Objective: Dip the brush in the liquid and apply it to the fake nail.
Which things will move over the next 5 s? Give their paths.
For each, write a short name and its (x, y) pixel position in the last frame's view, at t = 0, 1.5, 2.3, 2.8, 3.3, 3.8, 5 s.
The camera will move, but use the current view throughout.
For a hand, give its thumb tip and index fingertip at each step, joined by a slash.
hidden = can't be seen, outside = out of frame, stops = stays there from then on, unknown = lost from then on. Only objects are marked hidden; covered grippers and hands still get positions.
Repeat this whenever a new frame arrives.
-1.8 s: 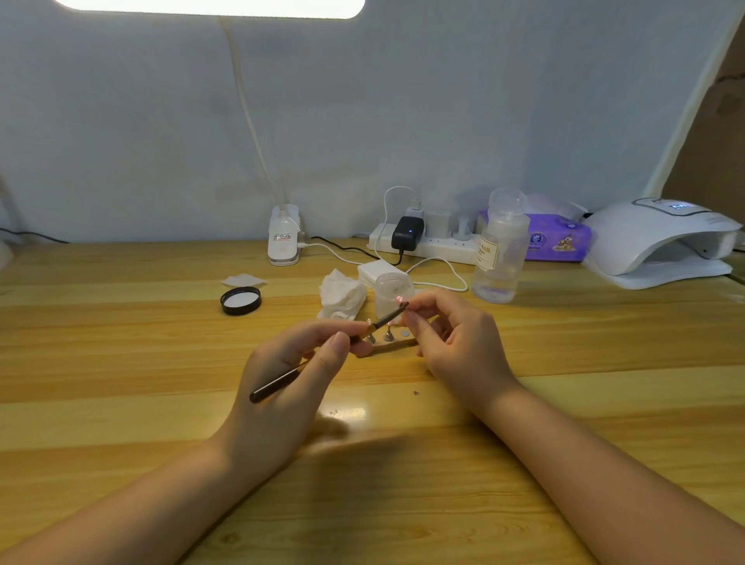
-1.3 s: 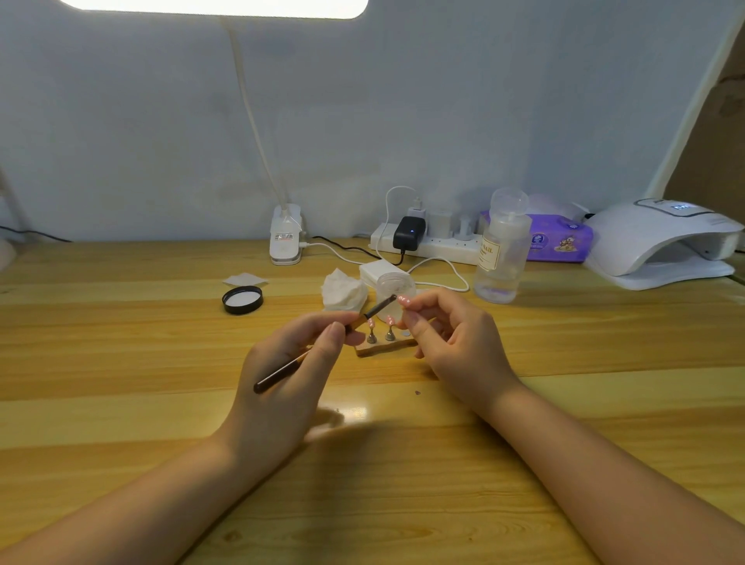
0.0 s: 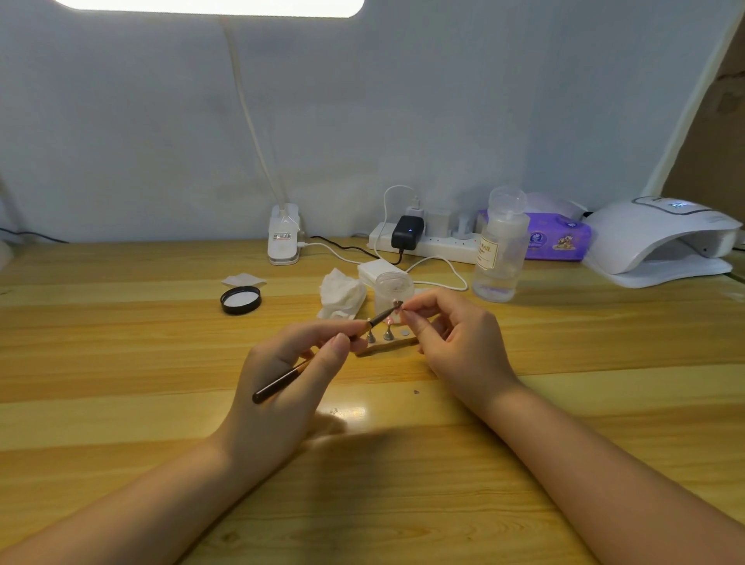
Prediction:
left hand: (352, 341)/(367, 325) (341, 339)/(362, 324) (337, 343)/(360, 336) (356, 348)/(370, 340) (348, 344)/(361, 327) (338, 343)/(355, 327) (343, 339)/(359, 320)

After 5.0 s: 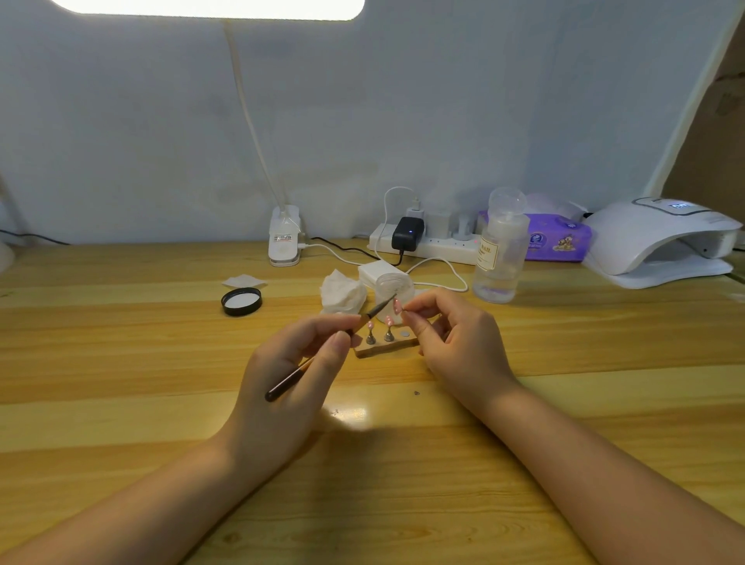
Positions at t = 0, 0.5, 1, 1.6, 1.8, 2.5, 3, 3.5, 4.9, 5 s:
brown-handled nail brush: (331, 346) (331, 344) (332, 347) (331, 353) (326, 358) (340, 337) (344, 340) (344, 341) (325, 336) (320, 326)
pink fake nail on a metal peg: (397, 308) (398, 307) (398, 308) (399, 307) (403, 303) (401, 313) (404, 322) (406, 322) (408, 315) (408, 315)
left hand: (344, 340)/(360, 321) (346, 339)/(360, 318) (350, 340)/(361, 320) (345, 342)/(364, 327) (336, 343)/(359, 334) (371, 376)/(368, 322) (373, 382)/(371, 322) (374, 384)/(372, 326) (350, 329)/(359, 325) (343, 318)/(352, 307)
right hand: (407, 315)/(401, 309) (407, 315)/(401, 311) (407, 313)/(401, 310) (406, 313)/(401, 309) (408, 312)/(404, 308) (398, 320)/(406, 331) (400, 325)/(402, 331) (403, 325)/(409, 332) (399, 332)/(397, 337) (400, 333)/(398, 335)

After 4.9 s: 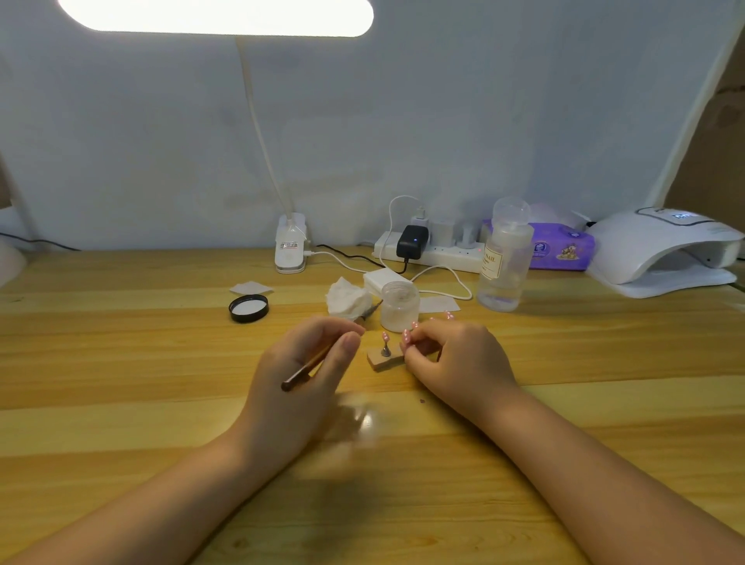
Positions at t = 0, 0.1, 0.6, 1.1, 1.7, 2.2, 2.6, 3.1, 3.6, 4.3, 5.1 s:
brown-handled nail brush: (333, 344) (328, 334) (346, 243) (377, 258) (386, 260) (369, 251) (367, 252) (354, 204) (337, 320) (343, 364) (344, 359)
left hand: (358, 337)/(366, 333) (351, 327)/(360, 316) (356, 239)/(365, 251) (387, 251)/(389, 266) (395, 252)/(394, 268) (373, 242)/(381, 258) (369, 246)/(381, 259) (364, 197)/(372, 201) (353, 306)/(362, 292) (363, 350)/(376, 341) (364, 346)/(376, 335)
right hand: (404, 340)/(403, 345) (405, 341)/(404, 343) (398, 346)/(397, 347) (395, 345)/(396, 346) (397, 347)/(398, 350) (398, 346)/(396, 347) (398, 346)/(397, 347) (398, 346)/(395, 344) (397, 343)/(395, 343) (403, 332)/(401, 329) (403, 333)/(403, 330)

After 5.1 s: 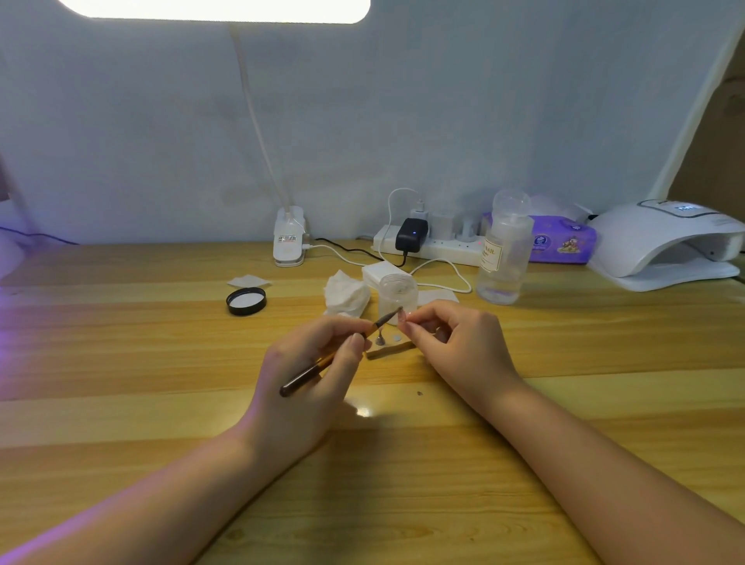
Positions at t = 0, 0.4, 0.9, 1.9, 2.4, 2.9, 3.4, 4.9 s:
brown-handled nail brush: (340, 351) (335, 348) (333, 361) (334, 360) (329, 354) (330, 342) (325, 346) (336, 345)
left hand: (360, 337)/(373, 326) (354, 334)/(370, 328) (353, 343)/(372, 343) (354, 342)/(375, 340) (355, 336)/(369, 335) (343, 328)/(364, 320) (341, 333)/(360, 327) (357, 332)/(374, 323)

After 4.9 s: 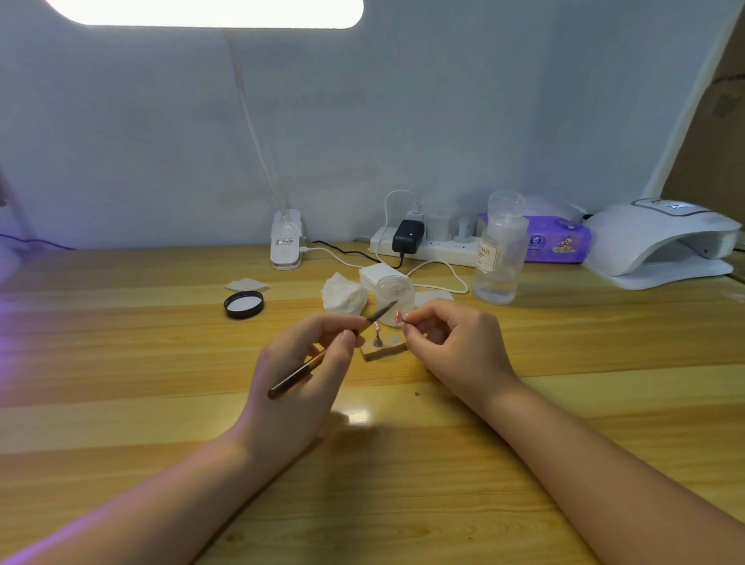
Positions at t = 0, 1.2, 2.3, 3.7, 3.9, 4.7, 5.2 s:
left hand: (354, 334)/(370, 325) (339, 337)/(359, 337) (343, 330)/(361, 327) (357, 337)/(373, 330) (343, 336)/(363, 335) (360, 344)/(376, 337) (349, 334)/(368, 328)

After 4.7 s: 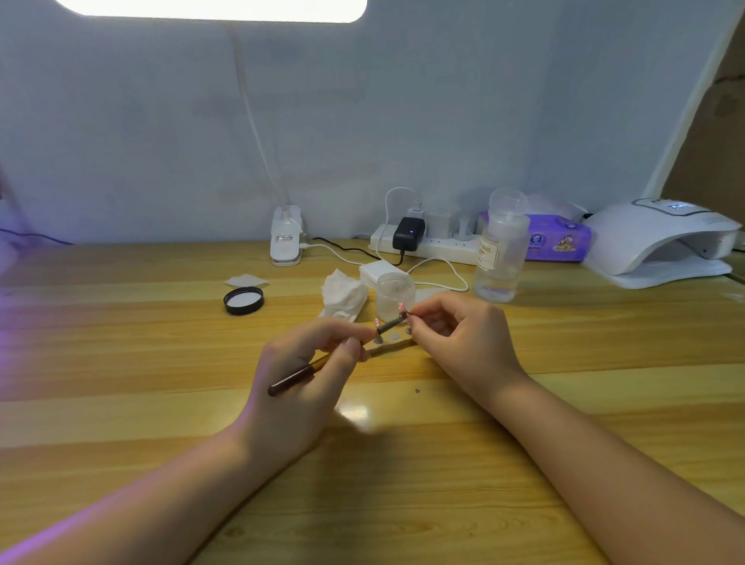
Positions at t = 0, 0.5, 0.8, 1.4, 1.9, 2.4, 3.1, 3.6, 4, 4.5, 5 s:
brown-handled nail brush: (338, 353) (333, 345) (328, 346) (330, 340) (328, 339) (331, 347) (327, 346) (327, 351) (331, 338) stops
left hand: (362, 340)/(377, 333) (351, 330)/(369, 325) (340, 327)/(362, 327) (341, 325)/(362, 321) (340, 326)/(361, 323) (346, 332)/(367, 331) (345, 328)/(362, 329) (345, 338)/(364, 335) (346, 326)/(365, 315) (339, 329)/(361, 324) (345, 325)/(362, 320)

